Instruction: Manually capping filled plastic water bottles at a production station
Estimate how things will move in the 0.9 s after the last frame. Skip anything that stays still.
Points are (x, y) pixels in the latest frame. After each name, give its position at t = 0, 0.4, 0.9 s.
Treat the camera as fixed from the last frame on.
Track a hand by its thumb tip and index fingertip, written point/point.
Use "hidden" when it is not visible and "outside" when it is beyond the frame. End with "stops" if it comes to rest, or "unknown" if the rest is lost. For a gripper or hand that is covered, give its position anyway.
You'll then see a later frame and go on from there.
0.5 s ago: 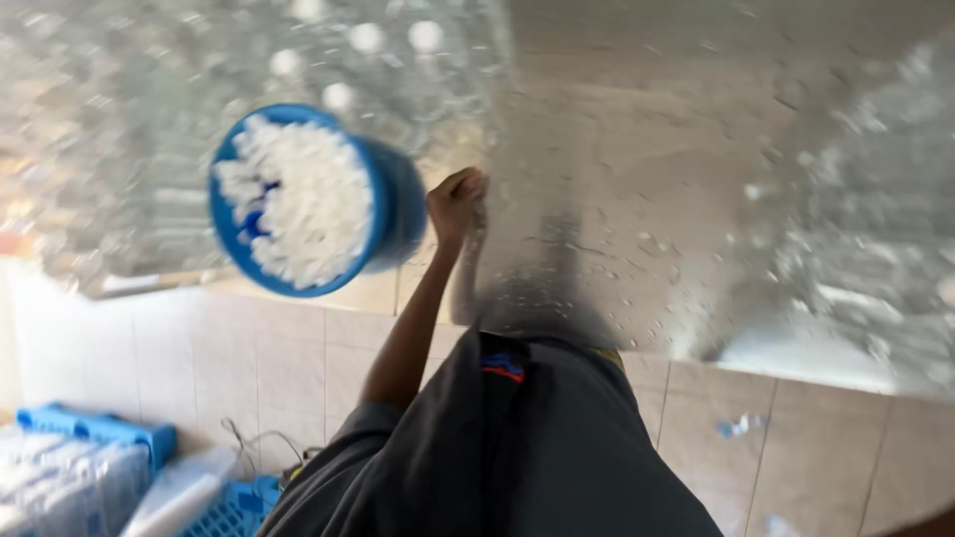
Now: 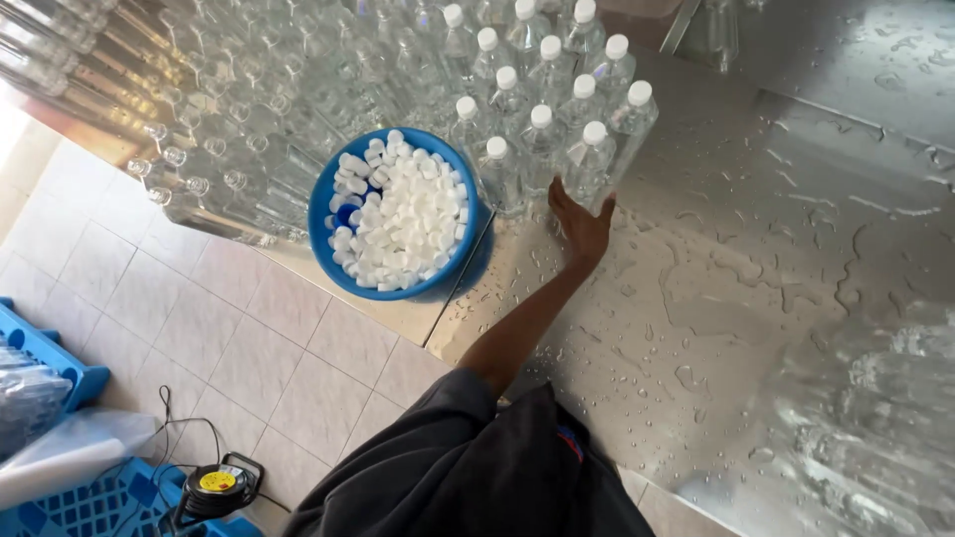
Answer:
left hand: (614, 199)/(558, 178) (674, 345)/(673, 292) (622, 304)/(616, 260)

